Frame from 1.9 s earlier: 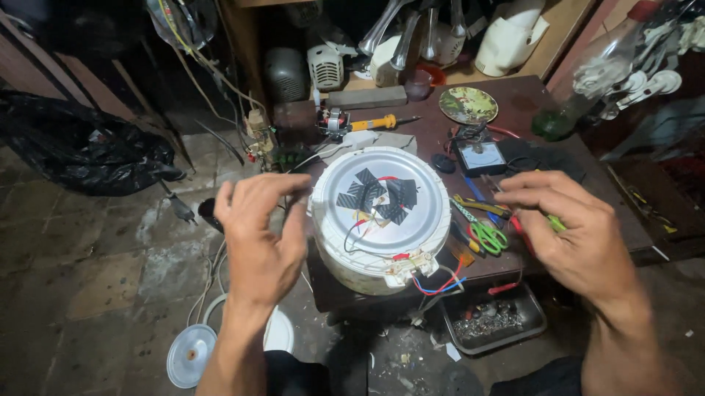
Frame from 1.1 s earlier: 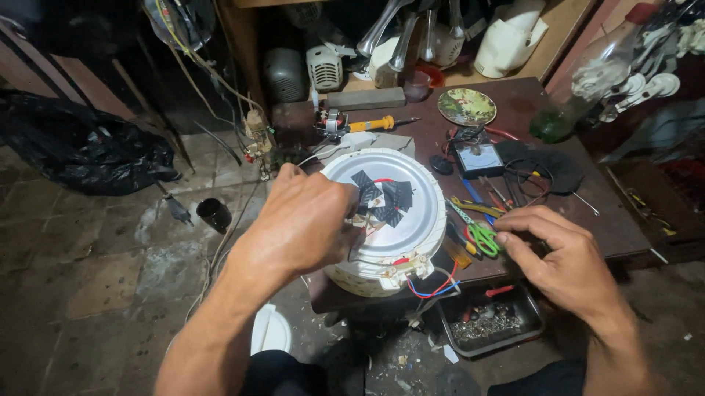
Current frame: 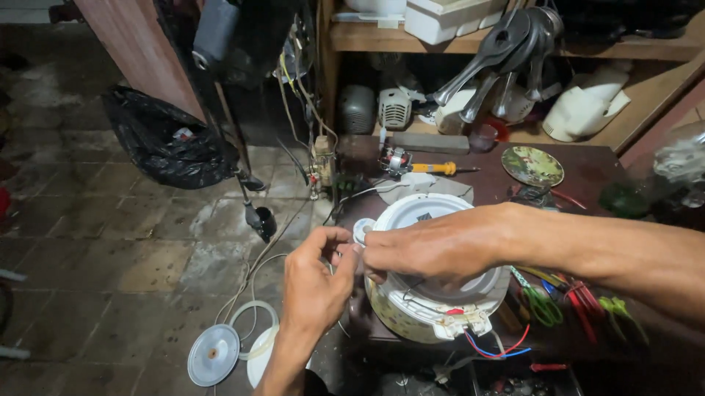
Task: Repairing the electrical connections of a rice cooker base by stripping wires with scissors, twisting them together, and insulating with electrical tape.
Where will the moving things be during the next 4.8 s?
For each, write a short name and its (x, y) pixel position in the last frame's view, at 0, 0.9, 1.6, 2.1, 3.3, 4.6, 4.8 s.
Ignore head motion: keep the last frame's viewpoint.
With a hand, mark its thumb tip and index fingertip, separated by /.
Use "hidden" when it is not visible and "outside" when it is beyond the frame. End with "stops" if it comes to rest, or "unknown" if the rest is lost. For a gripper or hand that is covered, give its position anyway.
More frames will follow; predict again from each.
left hand: (355, 248)/(351, 240) (357, 239)/(356, 235) (363, 237)/(361, 233) (380, 239)/(376, 239) (398, 286)/(407, 274) (405, 273)/(414, 267) (411, 278)/(409, 273)
right hand: (437, 271)/(396, 275) (417, 266)/(401, 279) (407, 275)/(395, 283) (415, 272)/(393, 250) (422, 236)/(422, 216) (441, 233)/(446, 208) (442, 227)/(446, 210)

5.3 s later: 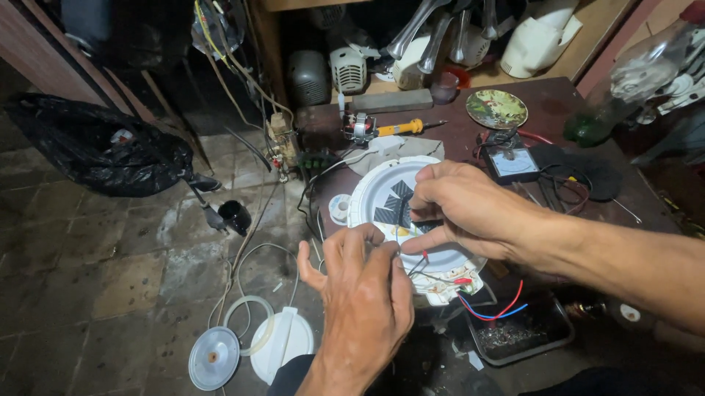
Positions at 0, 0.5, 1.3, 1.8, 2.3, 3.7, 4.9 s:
green-handled scissors: (523, 246) (523, 246) (523, 246) (523, 246) (514, 239) (464, 248) (459, 247)
thin dark wire with red sleeve: (414, 265) (410, 261) (411, 249) stops
left hand: (396, 266)/(400, 257) (391, 257)/(400, 249) (394, 236)/(405, 231) (406, 229)/(412, 225) (407, 231)/(403, 229) (405, 230)/(408, 234) (398, 226)/(407, 238)
right hand: (414, 202)/(417, 183) (419, 209)/(421, 181) (424, 202)/(428, 179) (487, 175)/(494, 157) (537, 260)/(534, 250) (497, 271)/(468, 250) (485, 277)/(469, 253)

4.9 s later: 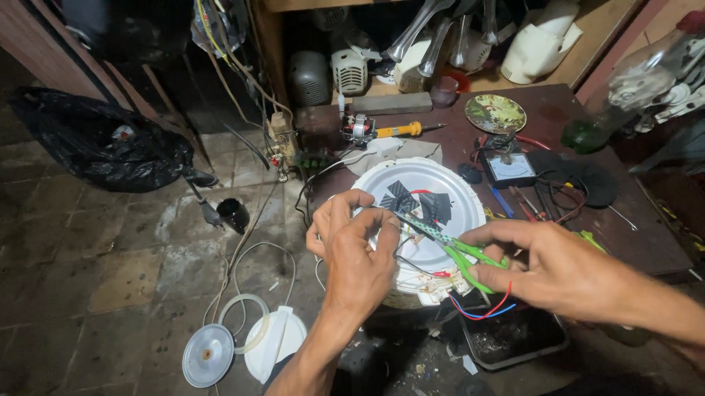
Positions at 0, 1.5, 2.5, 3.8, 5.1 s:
green-handled scissors: (451, 245) (447, 242) (454, 249) hidden (501, 231)
right hand: (474, 275)/(460, 252) (467, 272)/(456, 246) (488, 262)/(461, 259) (399, 221)/(412, 219) (519, 314)/(498, 308)

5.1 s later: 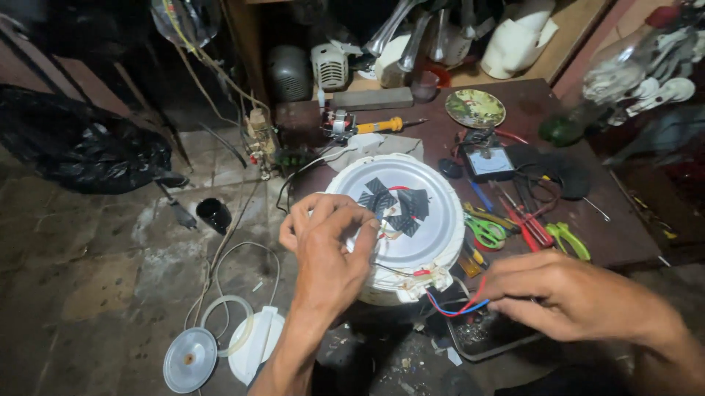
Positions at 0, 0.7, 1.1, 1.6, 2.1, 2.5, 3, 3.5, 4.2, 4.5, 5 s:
black analog multimeter: (487, 157) (487, 157) (487, 157) (487, 157) (487, 157) (487, 157) (487, 157) (496, 133) (686, 66) (523, 153) (510, 170)
black test probe with lead: hidden hidden hidden hidden hidden hidden hidden hidden (605, 218) (534, 342) (508, 327)
thin dark wire with red sleeve: (376, 244) (374, 246) (372, 247) (363, 253) stops
left hand: (371, 224)/(377, 228) (375, 224)/(378, 225) (374, 226)/(376, 228) (331, 225)/(339, 214) (454, 334)/(438, 313) (226, 274)/(230, 258) (209, 220)/(221, 219) (241, 240)/(277, 256) (632, 219)/(625, 227) (580, 274)/(596, 269) (502, 265)/(523, 254)
right hand: (495, 308)/(475, 303) (473, 307)/(477, 266) (477, 300)/(477, 269) (479, 306)/(480, 274) (478, 313)/(473, 267) (637, 207)/(634, 178) (539, 182)/(566, 172) (482, 165)/(521, 132) (629, 114)/outside (508, 180)/(535, 142) (523, 209)/(527, 217)

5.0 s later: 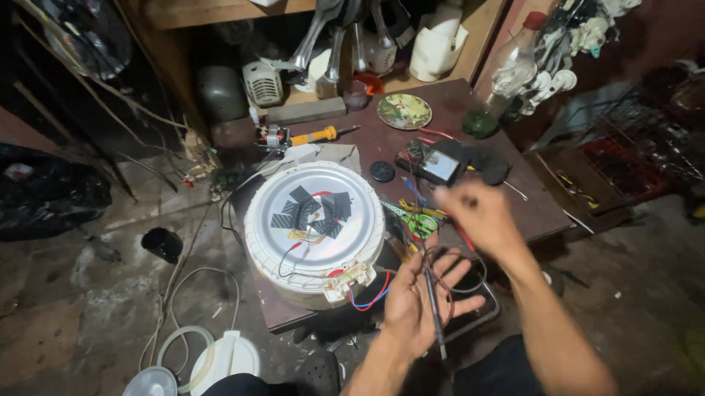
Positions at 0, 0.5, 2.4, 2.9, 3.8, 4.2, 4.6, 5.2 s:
black test probe with lead: (434, 308) (490, 201) hidden hidden (388, 307) (391, 325) (393, 342) hidden
red test probe with lead: hidden hidden (471, 349) (331, 349) (368, 343) (408, 357) hidden hidden
left hand: (423, 253)/(440, 240) (404, 255)/(426, 252) outside/(450, 353) (326, 355)/(324, 324) (376, 354)/(387, 330) (391, 351)/(404, 331) (396, 353)/(404, 334) (371, 330)/(377, 321)
right hand: (439, 198)/(445, 205) (540, 221)/(528, 213) (458, 320)/(457, 294) (407, 353)/(392, 360) (385, 386)/(391, 336) (413, 365)/(401, 349) (419, 331)/(402, 322) (381, 342)/(385, 341)

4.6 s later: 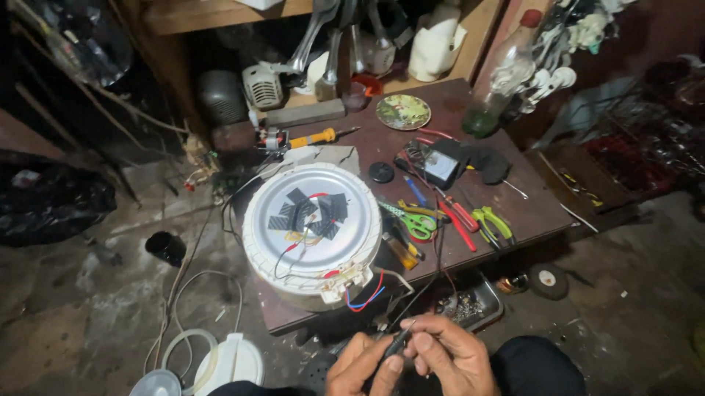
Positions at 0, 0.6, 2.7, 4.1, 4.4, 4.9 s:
black test probe with lead: (394, 345) hidden hidden (509, 66) (481, 108) (447, 99)
left hand: (397, 356)/(406, 337) (372, 333)/(379, 324) (373, 341)/(381, 335) (463, 30)/(474, 15) (460, 78)/(478, 66) (413, 54)/(426, 38)
right hand: (421, 334)/(404, 325) (383, 345)/(388, 344) (405, 336)/(381, 325) (650, 187)/(658, 178) (458, 231)/(453, 225) (479, 190)/(473, 191)

